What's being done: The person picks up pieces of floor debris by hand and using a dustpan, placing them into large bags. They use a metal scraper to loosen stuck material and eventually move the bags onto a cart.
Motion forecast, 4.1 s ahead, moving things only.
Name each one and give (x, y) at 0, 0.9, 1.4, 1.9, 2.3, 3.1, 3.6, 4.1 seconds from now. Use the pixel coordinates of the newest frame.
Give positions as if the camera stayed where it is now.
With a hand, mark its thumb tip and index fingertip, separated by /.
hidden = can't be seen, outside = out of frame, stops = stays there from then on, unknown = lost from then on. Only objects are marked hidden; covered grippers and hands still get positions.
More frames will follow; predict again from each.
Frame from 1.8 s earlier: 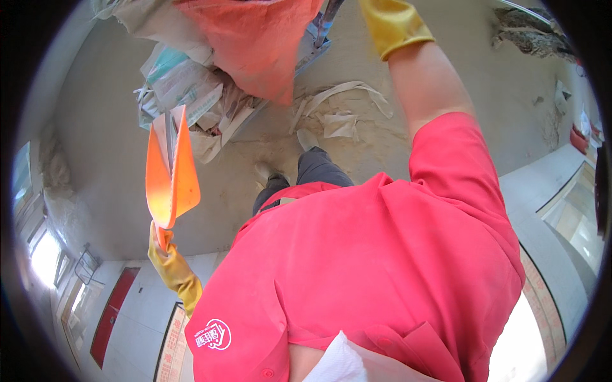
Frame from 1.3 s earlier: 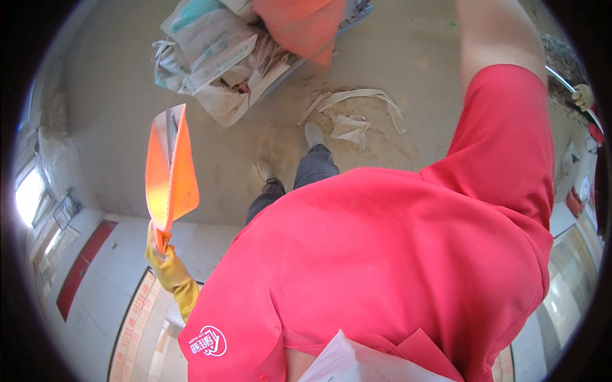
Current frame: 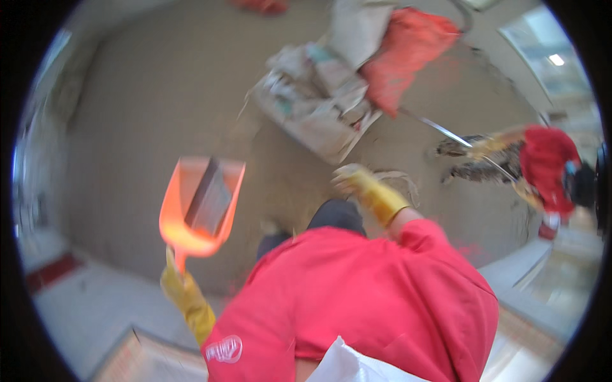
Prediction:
orange dustpan: (199, 210) (110, 70) (107, 58) (83, 100) (59, 164) (53, 206) (47, 165) (55, 138)
wide metal scraper: (209, 199) (116, 63) (111, 57) (85, 101) (60, 164) (54, 207) (48, 167) (56, 139)
left hand: (182, 267)/(173, 250) (98, 101)/(100, 101) (92, 80)/(96, 79) (78, 118)/(78, 118) (58, 172)/(55, 171) (51, 208)/(51, 206) (52, 177)/(52, 177) (59, 152)/(59, 152)
right hand: (336, 175)/(332, 175) (122, 51)/(122, 55) (115, 81)/(124, 82) (90, 196)/(94, 191) (95, 253)/(98, 249) (102, 266)/(102, 263) (91, 257)/(93, 254) (82, 238)/(84, 236)

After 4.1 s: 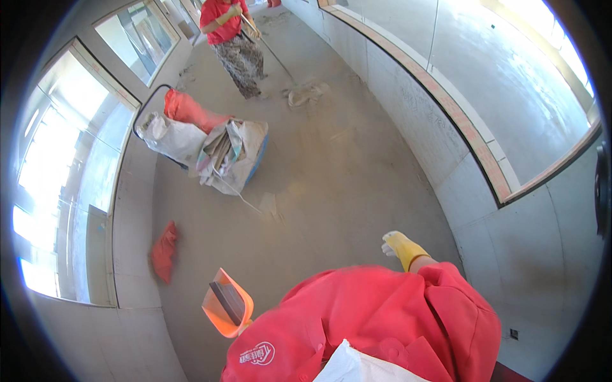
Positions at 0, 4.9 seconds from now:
right hand: (383, 234)/(382, 237) (327, 275)/(329, 275)

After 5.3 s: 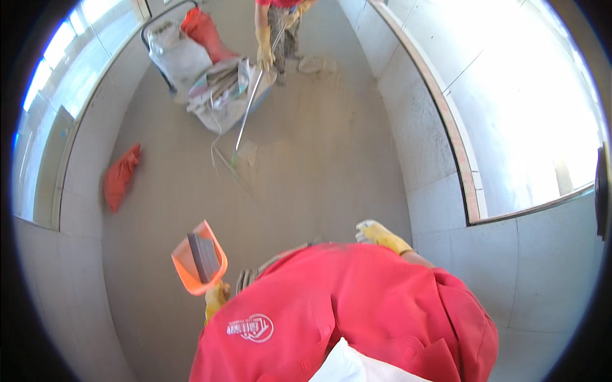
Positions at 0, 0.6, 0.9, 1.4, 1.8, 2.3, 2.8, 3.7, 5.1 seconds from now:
orange dustpan: (199, 260) (199, 271) (203, 269) (211, 257) (222, 243) (250, 236) (289, 211) (309, 180) (357, 149)
wide metal scraper: (203, 257) (204, 268) (208, 267) (215, 256) (226, 241) (252, 233) (291, 209) (314, 179) (361, 156)
left hand: (222, 277)/(221, 279) (223, 291)/(220, 294) (221, 293)/(220, 299) (231, 279)/(227, 286) (241, 269)/(235, 276) (280, 251)/(274, 258) (317, 220)/(312, 226) (324, 200)/(320, 204) (332, 164)/(323, 168)
right hand: (359, 226)/(356, 229) (356, 232)/(354, 235) (361, 237)/(359, 239) (366, 229)/(363, 232) (379, 221)/(375, 224) (391, 208)/(387, 211) (407, 196)/(405, 203) (414, 213)/(411, 215) (353, 171)/(346, 141)

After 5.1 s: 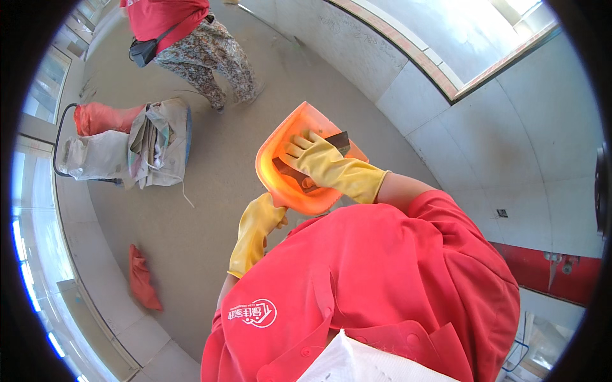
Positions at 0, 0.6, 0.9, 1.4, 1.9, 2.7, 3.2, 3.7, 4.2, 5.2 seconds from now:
orange dustpan: (301, 162) (270, 182) (249, 164) (269, 66) (238, 55) (168, 89) (195, 54) (205, 21) (204, 14) (233, 40)
wide metal scraper: (311, 167) (280, 188) (261, 170) (278, 73) (242, 58) (259, 39) (293, 26) (294, 17) outside (228, 20)
left hand: (287, 204)/(282, 209) (262, 224)/(261, 226) (239, 209)/(239, 211) (259, 89)/(257, 100) (230, 68)/(231, 80) (167, 101)/(165, 100) (190, 61)/(192, 63) (205, 26)/(206, 29) (203, 17)/(204, 18) (237, 37)/(236, 36)
right hand: (313, 182)/(285, 158) (298, 188)/(270, 168) (270, 161)/(242, 140) (280, 85)/(264, 81) (249, 57)/(244, 58) (259, 36)/(265, 37) (294, 23)/(297, 26) (294, 14)/(297, 17) outside (230, 19)/(230, 19)

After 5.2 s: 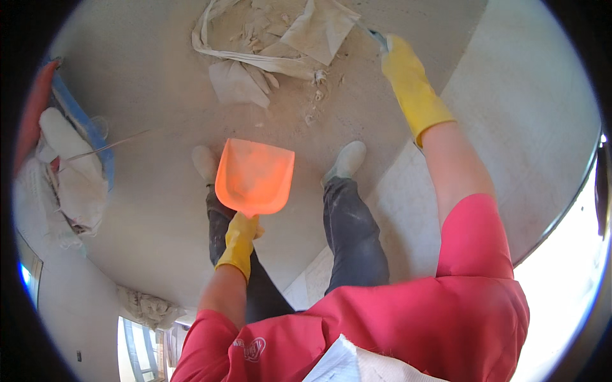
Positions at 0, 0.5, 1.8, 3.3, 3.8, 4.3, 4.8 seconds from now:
orange dustpan: (254, 178) (253, 134) (234, 110) (228, 131) (223, 118) (219, 122) (212, 123)
wide metal scraper: (376, 38) hidden (333, 65) (336, 76) (285, 63) (236, 76) hidden
clump of paper, board and plaster debris: (273, 46) (273, 46) (273, 46) (273, 46) (237, 77) (223, 83) (220, 84)
left hand: (257, 213)/(255, 220) (253, 169)/(250, 173) (209, 140)/(209, 132) (218, 153)/(218, 147) (212, 137)/(208, 137) (205, 146)/(204, 141) (201, 138)/(199, 141)
right hand: (384, 47)/(389, 40) outside (326, 60)/(329, 57) (335, 73)/(338, 68) (276, 54)/(280, 45) (252, 87)/(251, 84) (221, 43)/(223, 36)

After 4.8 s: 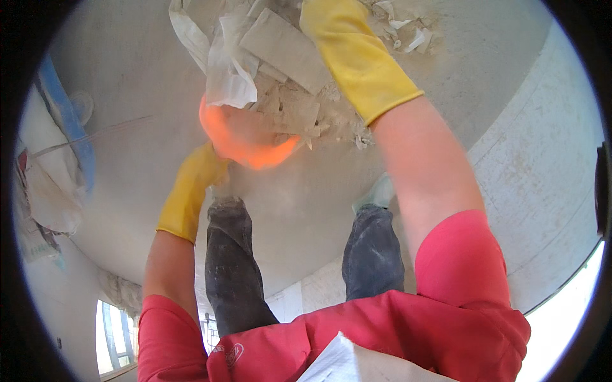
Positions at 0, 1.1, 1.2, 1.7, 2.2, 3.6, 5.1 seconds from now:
orange dustpan: (247, 132) (241, 307) outside hidden hidden hidden hidden
wide metal scraper: hidden (554, 252) (571, 307) hidden hidden hidden hidden
clump of paper, board and plaster debris: (273, 72) (251, 198) (254, 334) hidden hidden hidden hidden
left hand: (229, 156)/(223, 158) (216, 340)/(214, 328) outside unknown
right hand: (296, 6)/outside (540, 298)/(557, 252) (555, 339)/(571, 300) unknown

